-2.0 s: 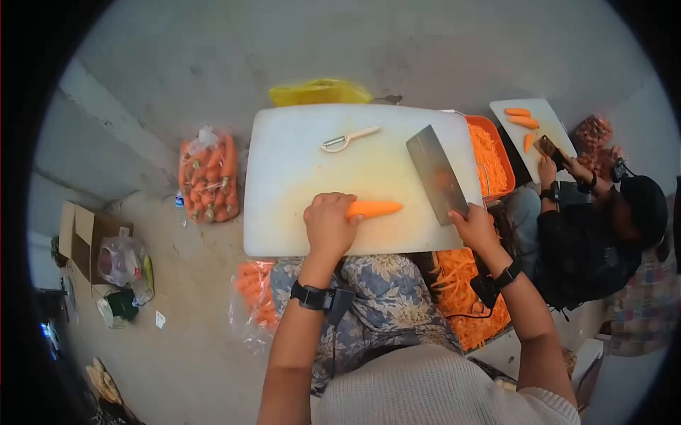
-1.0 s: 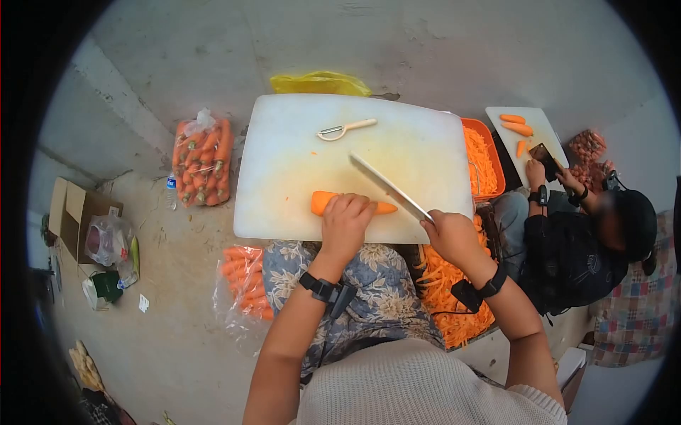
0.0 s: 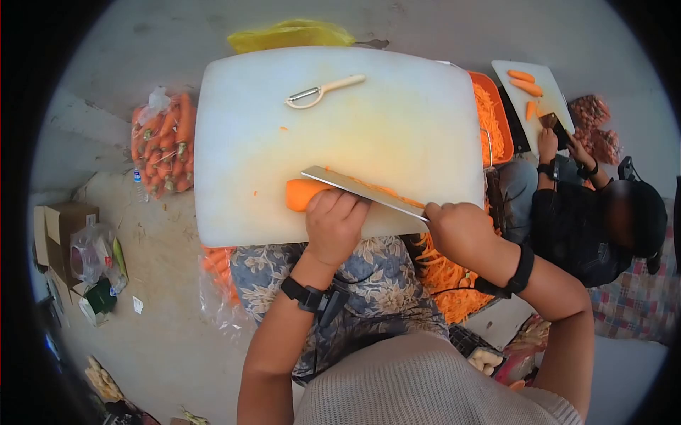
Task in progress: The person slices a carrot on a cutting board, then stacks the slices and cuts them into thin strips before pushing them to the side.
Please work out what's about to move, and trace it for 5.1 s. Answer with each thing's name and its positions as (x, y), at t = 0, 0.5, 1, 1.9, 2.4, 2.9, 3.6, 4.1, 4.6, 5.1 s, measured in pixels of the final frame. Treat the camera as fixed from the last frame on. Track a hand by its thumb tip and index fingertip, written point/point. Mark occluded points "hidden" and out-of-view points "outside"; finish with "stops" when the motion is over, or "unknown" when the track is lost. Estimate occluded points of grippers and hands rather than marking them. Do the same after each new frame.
steel cleaver: (367, 191) (362, 198) (371, 194) (374, 202) (339, 181) (362, 196) (334, 179) (365, 199) (365, 198) (319, 174)
right hand: (435, 224)/(438, 222) (436, 235)/(439, 230) (441, 232)/(442, 226) (440, 242)/(448, 239) (410, 219)/(406, 214) (418, 236)/(431, 236) (401, 219)/(399, 215) (426, 243)/(435, 241) (424, 239)/(435, 237) (390, 213)/(388, 208)

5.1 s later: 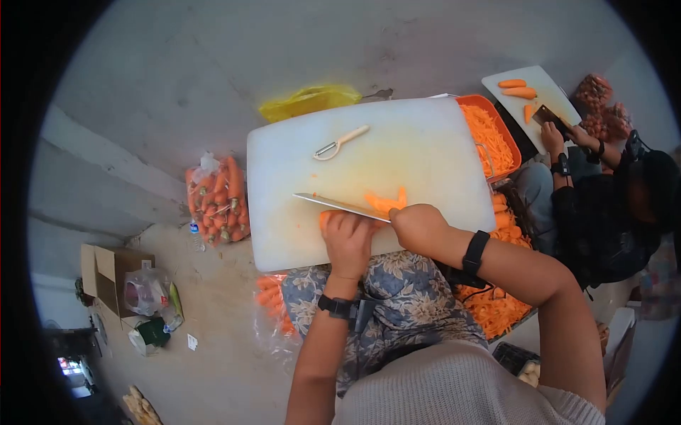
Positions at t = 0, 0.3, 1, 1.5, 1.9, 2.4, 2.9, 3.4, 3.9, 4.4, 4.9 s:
steel cleaver: (344, 206) (358, 209) (392, 225) (372, 218) (361, 215) (390, 229) (366, 219) (349, 212) (379, 229) (357, 219) (345, 213)
right hand: (404, 229)/(402, 225) (413, 227)/(417, 227) (455, 250)/(457, 246) (435, 238)/(433, 234) (422, 238)/(422, 233) (457, 254)/(457, 249) (433, 243)/(429, 238) (402, 233)/(407, 230) (444, 256)/(444, 251) (420, 245)/(418, 239) (395, 231)/(401, 227)

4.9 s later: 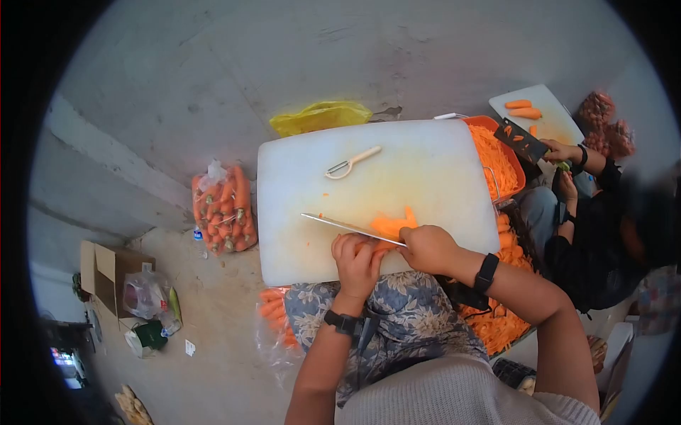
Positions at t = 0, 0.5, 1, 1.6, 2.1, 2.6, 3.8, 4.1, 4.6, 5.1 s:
steel cleaver: (355, 229) (375, 241) (389, 244) (359, 231) (361, 238) (385, 243) (363, 226) (362, 226) (351, 225) (368, 232)
left hand: (383, 252)/(376, 241) (385, 250)/(379, 240) (381, 251)/(379, 239) (386, 251)/(381, 242) (375, 252)/(374, 241) (375, 253)/(373, 243) (365, 251)/(357, 236) (371, 252)/(360, 237) stops
right hand: (404, 249)/(409, 245) (430, 269)/(439, 265) (453, 273)/(451, 268) (413, 257)/(415, 250) (414, 264)/(425, 262) (448, 277)/(447, 270) (416, 264)/(415, 258) (416, 262)/(416, 256) (408, 255)/(408, 249) (420, 260)/(430, 260)

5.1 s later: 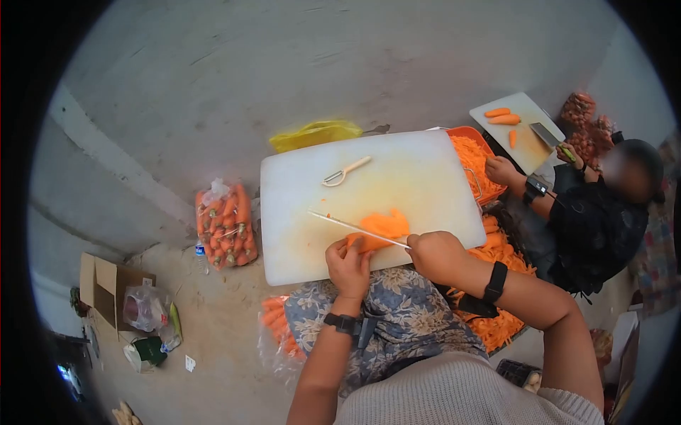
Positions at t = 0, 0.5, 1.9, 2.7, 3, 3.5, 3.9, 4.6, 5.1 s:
steel cleaver: (361, 229) (375, 243) (359, 231) (378, 245) (372, 241) (354, 230) stops
right hand: (410, 252)/(419, 252) (436, 267)/(434, 260) (414, 259)/(413, 257) (436, 270)/(436, 264) (435, 270)/(431, 260) (413, 254)/(413, 253) (411, 259)/(409, 257) (414, 255)/(411, 249) (406, 255)/(408, 252)

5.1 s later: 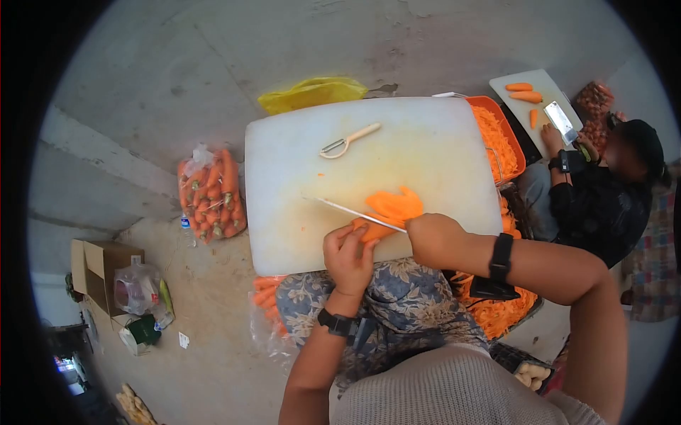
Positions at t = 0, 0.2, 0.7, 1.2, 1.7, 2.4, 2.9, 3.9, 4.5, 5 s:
steel cleaver: (364, 216) (354, 204) (366, 222) (383, 231) (374, 223) (354, 211) (353, 214) (355, 218) (375, 226) (361, 218)
right hand: (418, 246)/(420, 242) (413, 240)/(411, 236) (428, 248)/(434, 247) (454, 265)/(453, 257) (445, 259)/(443, 252) (420, 249)/(417, 242) (418, 251)/(416, 242) (419, 247)/(423, 244) (447, 258)/(447, 254) (428, 253)/(431, 249)

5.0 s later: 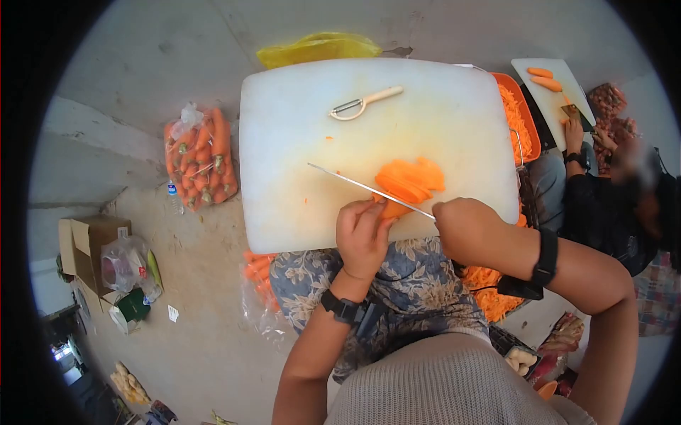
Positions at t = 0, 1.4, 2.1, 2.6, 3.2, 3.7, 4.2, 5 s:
steel cleaver: (373, 190) (394, 201) (362, 180) (378, 193) (386, 201) (364, 185) (376, 180) (386, 194)
right hand: (446, 236)/(449, 232) (460, 242)/(466, 241) (414, 216)/(422, 213) (443, 237)/(454, 236) (466, 244)/(467, 238) (422, 221)/(426, 217) (436, 224)/(448, 225) (454, 235)/(465, 234)

